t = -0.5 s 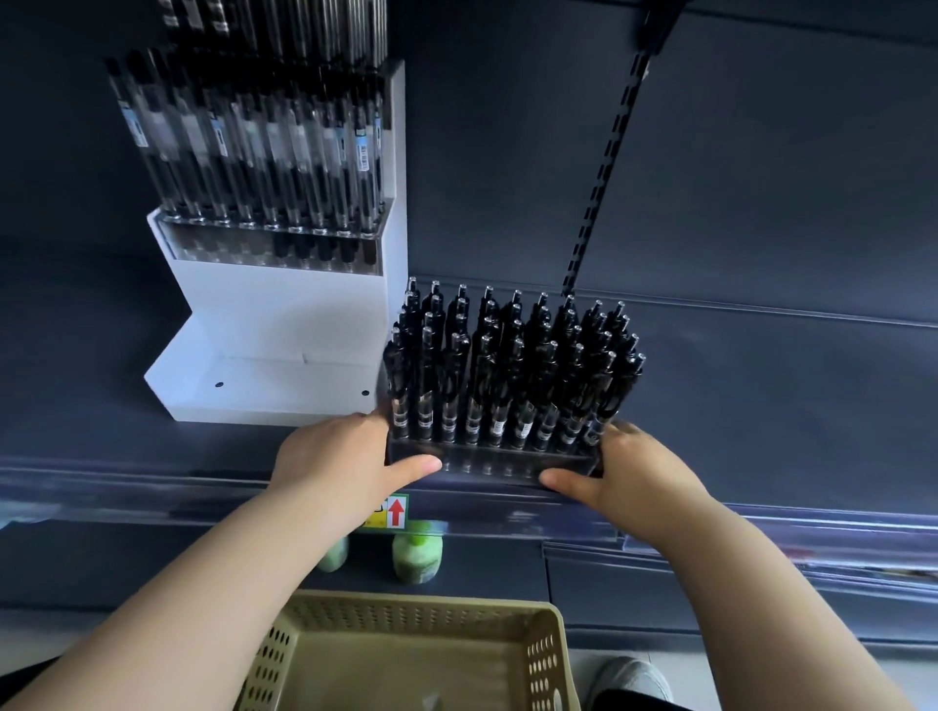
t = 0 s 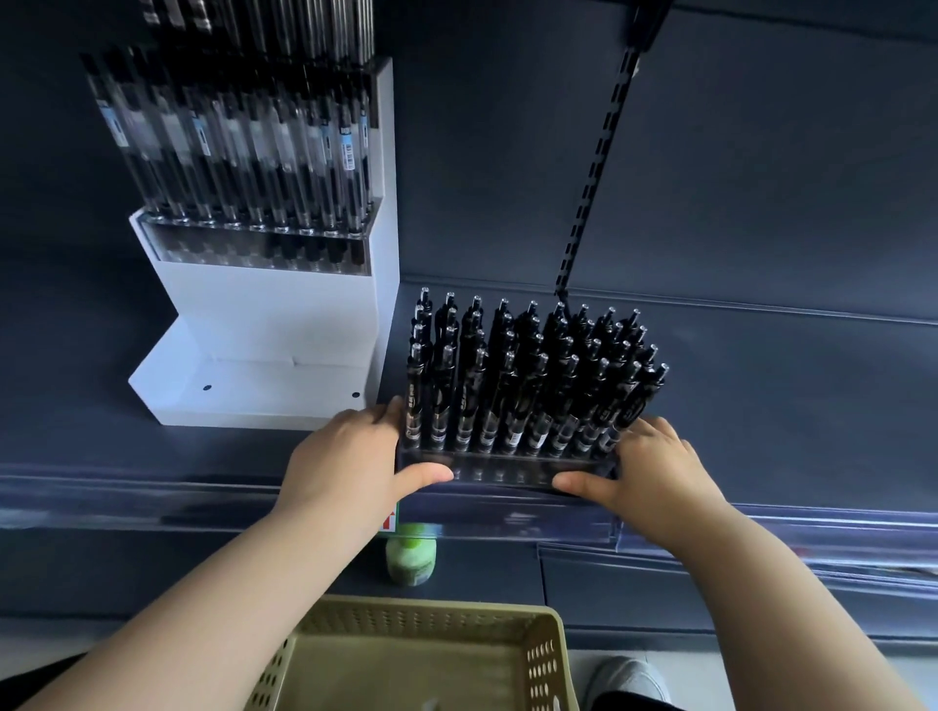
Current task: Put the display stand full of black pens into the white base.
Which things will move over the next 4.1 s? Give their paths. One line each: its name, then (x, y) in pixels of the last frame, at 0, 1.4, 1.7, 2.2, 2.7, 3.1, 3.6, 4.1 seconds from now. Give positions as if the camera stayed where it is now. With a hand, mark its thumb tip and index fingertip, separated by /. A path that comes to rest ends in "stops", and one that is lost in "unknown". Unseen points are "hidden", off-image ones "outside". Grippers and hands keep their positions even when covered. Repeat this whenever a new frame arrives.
clear display stand of black pens: (520, 393) (376, 294) (280, 294) (262, 311) (266, 327) (271, 334) (318, 340) (340, 336)
left hand: (459, 454)/(403, 412) (301, 375)/(260, 293) (213, 365)/(190, 294) (190, 377)/(164, 350) (202, 375)/(165, 370) (199, 377)/(189, 346) (240, 383)/(237, 346) (255, 391)/(235, 327)
right hand: (546, 469)/(580, 429) (419, 390)/(486, 334) (333, 375)/(402, 289) (296, 388)/(380, 324) (305, 401)/(358, 323) (306, 400)/(355, 330) (357, 407)/(396, 354) (383, 424)/(438, 344)

